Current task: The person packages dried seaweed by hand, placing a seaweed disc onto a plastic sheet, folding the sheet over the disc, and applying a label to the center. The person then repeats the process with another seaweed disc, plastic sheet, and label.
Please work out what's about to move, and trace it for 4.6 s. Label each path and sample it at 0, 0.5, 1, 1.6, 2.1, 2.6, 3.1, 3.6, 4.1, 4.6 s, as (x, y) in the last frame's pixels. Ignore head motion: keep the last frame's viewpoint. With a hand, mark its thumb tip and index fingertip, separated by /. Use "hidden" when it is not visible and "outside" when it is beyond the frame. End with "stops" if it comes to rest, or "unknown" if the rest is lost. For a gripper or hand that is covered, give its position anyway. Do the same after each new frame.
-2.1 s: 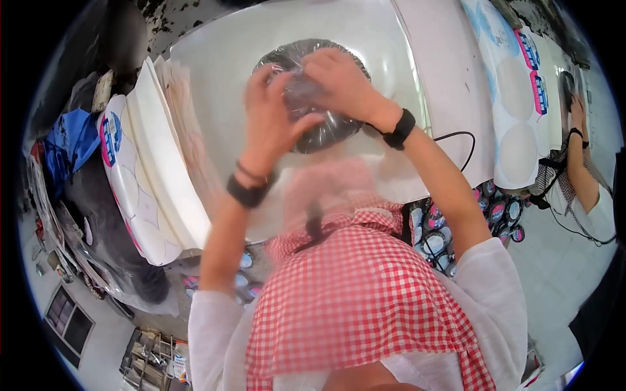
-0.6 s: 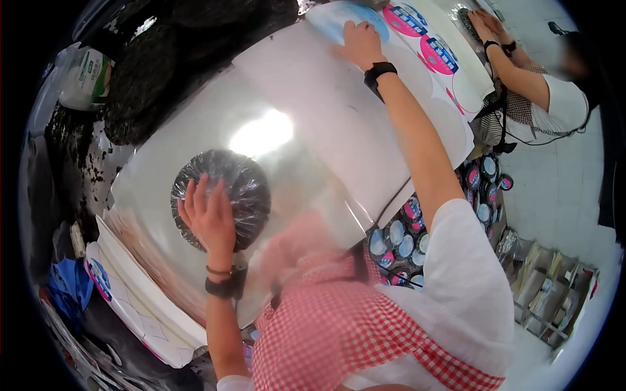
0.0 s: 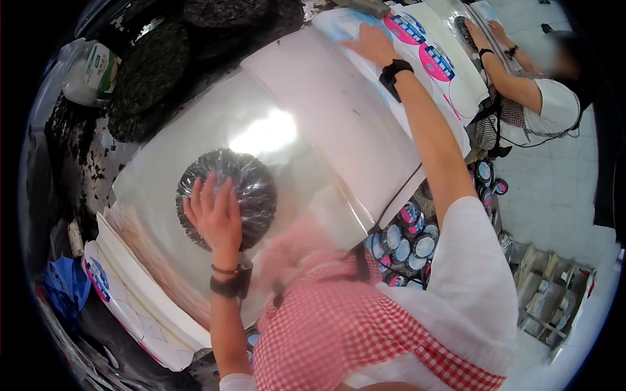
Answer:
plastic-wrapped seaweed disc: (226, 200) (226, 199) (226, 198) (226, 202) (226, 209) (223, 209) (223, 214) (231, 203) (222, 216) (226, 213)
round light blue label: (356, 28) (357, 30) (357, 31) (424, 18) (200, 259) (199, 245) (199, 258) (204, 271) hidden hidden
right hand: (347, 40)/(358, 34) (341, 53)/(349, 44) (348, 52)/(353, 40) (410, 11)/(411, 11) (265, 216)/(232, 206) (214, 201)/(203, 172) (205, 227)/(188, 206) (252, 204)/(254, 169) (230, 235)/(205, 202) unknown

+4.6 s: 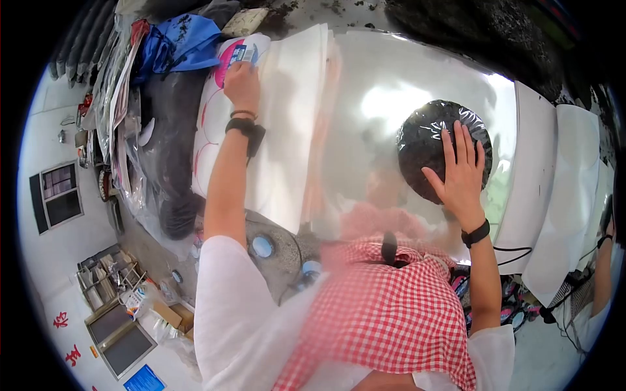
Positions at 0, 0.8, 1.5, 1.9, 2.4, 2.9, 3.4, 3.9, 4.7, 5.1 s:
plastic-wrapped seaweed disc: (445, 153) (447, 156) (443, 151) (199, 268) hidden hidden hidden hidden hidden hidden
dark seaweed disc: hidden hidden hidden (524, 67) (511, 54) (452, 156) (441, 162) (442, 156) (453, 139) (446, 140)
clear plastic sheet: hidden hidden hidden (405, 150) (405, 150) (405, 150) (401, 164) (413, 142) (414, 127) (414, 128)
round pink and blue label: (237, 61) (105, 103) (441, 143) hidden hidden hidden hidden hidden hidden hidden
left hand: (254, 69)/(250, 69) (144, 133)/(146, 136) (439, 152)/(441, 123) (223, 191)/(207, 153) (406, 196)/(410, 185) (362, 230)/(360, 214) (362, 221)/(361, 216) (444, 178)/(434, 144) (440, 157)/(445, 139) (440, 148)/(442, 133)

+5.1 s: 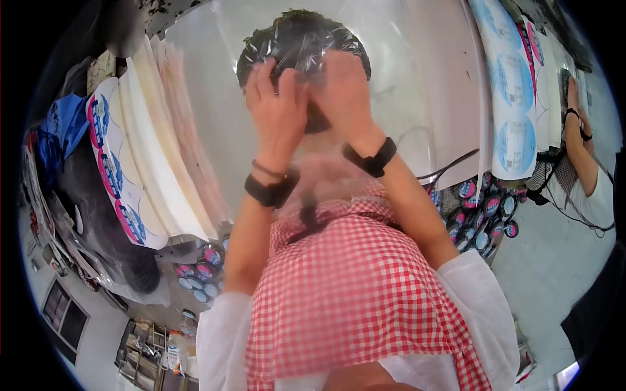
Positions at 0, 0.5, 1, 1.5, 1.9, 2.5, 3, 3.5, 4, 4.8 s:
dark seaweed disc: (304, 70) (303, 79) (306, 82) (308, 77) (325, 82) (321, 82) (322, 84) (319, 81) (307, 96) (309, 91)
clear plastic sheet: (304, 68) (303, 72) (303, 83) (298, 83) (275, 74) (261, 61) (262, 61) (271, 61) (295, 81) (314, 84)
round light blue label: (515, 148) (515, 148) (515, 148) (515, 148) (515, 148) (516, 145) (519, 148) (546, 176) (339, 59) (312, 86)
left hand: (304, 83)/(297, 65) (312, 79)/(289, 59) (315, 88)/(287, 57) (318, 72)/(330, 53) (327, 71)/(328, 64) (323, 68)/(325, 58) (324, 69)/(326, 57) (321, 67)/(315, 49) (322, 80)/(315, 62) (277, 78)/(279, 48)
right hand: (309, 84)/(324, 60) (304, 84)/(306, 53) (303, 83)/(298, 60) (326, 92)/(339, 51) (472, 136)/(490, 121) (498, 150)/(501, 149) (502, 154)/(506, 153) (538, 173)/(540, 172) (368, 114)/(351, 89) (300, 81)/(304, 46)

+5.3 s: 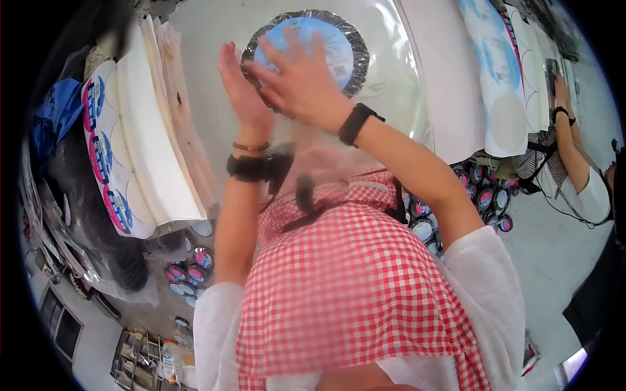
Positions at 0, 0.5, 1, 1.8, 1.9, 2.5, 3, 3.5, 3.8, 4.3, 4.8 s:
dark seaweed disc: (304, 64) (325, 34) (311, 63) (307, 65) (310, 67) (314, 58) (309, 55) (244, 88) hidden hidden hidden
dark seaweed disc: hidden hidden hidden hidden hidden hidden hidden hidden outside (332, 60) (310, 69)
clear plastic sheet: (304, 64) (325, 34) (311, 63) (307, 65) (310, 67) (314, 58) (309, 55) (244, 88) hidden hidden hidden
round light blue label: (304, 59) (307, 43) hidden hidden hidden hidden hidden hidden hidden hidden hidden
round pink and blue label: (117, 208) (117, 208) (119, 208) (111, 205) (105, 233) (256, 50) (304, 52) (230, 91) hidden hidden hidden
left hand: (219, 64)/(228, 43) (269, 95)/(259, 75) (134, 203)/(125, 206) (114, 215)/(117, 212) (103, 237)/(108, 235) (253, 103)/(252, 67) (319, 97)/(330, 67) (184, 105)/(181, 78) (90, 270)/(57, 228) (271, 79)/(269, 62) (278, 75)/(241, 63)
right hand: (267, 91)/(256, 62) (343, 73)/(354, 29) (311, 86)/(307, 43) (313, 83)/(304, 45) (321, 75)/(316, 36) (351, 66)/(360, 31) (352, 69)/(360, 34) (346, 57)/(337, 13) outside (340, 109)/(335, 78) (351, 58)/(357, 33)

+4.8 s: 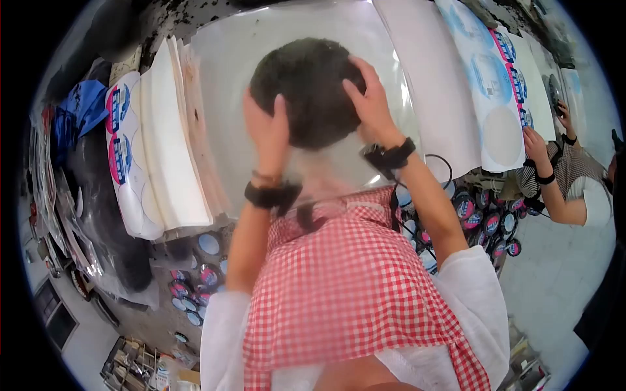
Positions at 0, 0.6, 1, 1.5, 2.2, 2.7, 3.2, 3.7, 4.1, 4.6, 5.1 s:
dark seaweed disc: (308, 93) (306, 95) (307, 90) (307, 78) (305, 74) (302, 73) (303, 73) (303, 72) (303, 75) (311, 77) (313, 77)
clear plastic sheet: (305, 103) (305, 120) (304, 117) (309, 95) (308, 86) (304, 84) (305, 84) (305, 90) (304, 92) (293, 89) (289, 88)
left hand: (280, 98)/(250, 87) (269, 190)/(262, 187) (275, 108)/(267, 102) (318, 102)/(292, 78) (308, 93)/(299, 75) (305, 75)/(295, 57) (316, 78)/(300, 54) (312, 65)/(307, 51) (310, 68)/(322, 51) (321, 69)/(321, 63) (321, 66)/(309, 51)
right hand: (343, 83)/(349, 60) (308, 126)/(304, 94) (325, 133)/(326, 118) (340, 126)/(353, 101) (314, 95)/(319, 76) (315, 77)/(321, 57) (313, 76)/(312, 56) (309, 80)/(309, 61) (318, 87)/(325, 50) (449, 73)/(459, 66) (479, 81)/(481, 79)

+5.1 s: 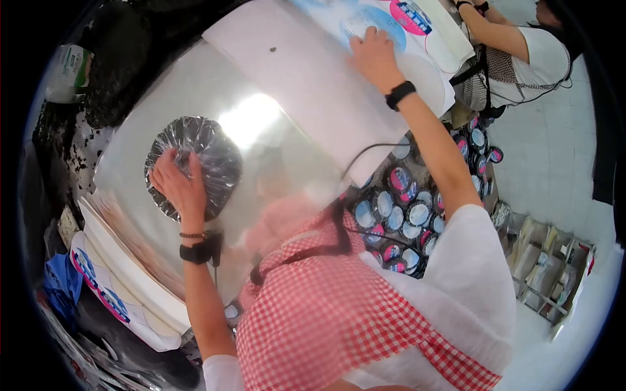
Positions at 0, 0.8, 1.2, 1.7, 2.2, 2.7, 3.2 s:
dark seaweed disc: (193, 169) (189, 172) (196, 178) (186, 180) (189, 182) (189, 186) (186, 197)
clear plastic sheet: (193, 169) (189, 172) (196, 178) (186, 180) (189, 182) (189, 186) (186, 197)
round light blue label: (375, 31) (478, 29) (176, 165) (186, 174) (186, 177) (184, 180) hidden
left hand: (192, 154)/(175, 147) (193, 155)/(178, 153) (205, 165)/(193, 151) (172, 176)/(153, 163) (139, 234)/(132, 210) (184, 208)/(161, 199) (124, 300)/(120, 301)
right hand: (361, 44)/(363, 41) (455, 38)/(445, 28) (221, 177)/(188, 173) (171, 167)/(162, 143) (172, 196)/(156, 178) (217, 175)/(221, 133) (188, 210)/(164, 186)

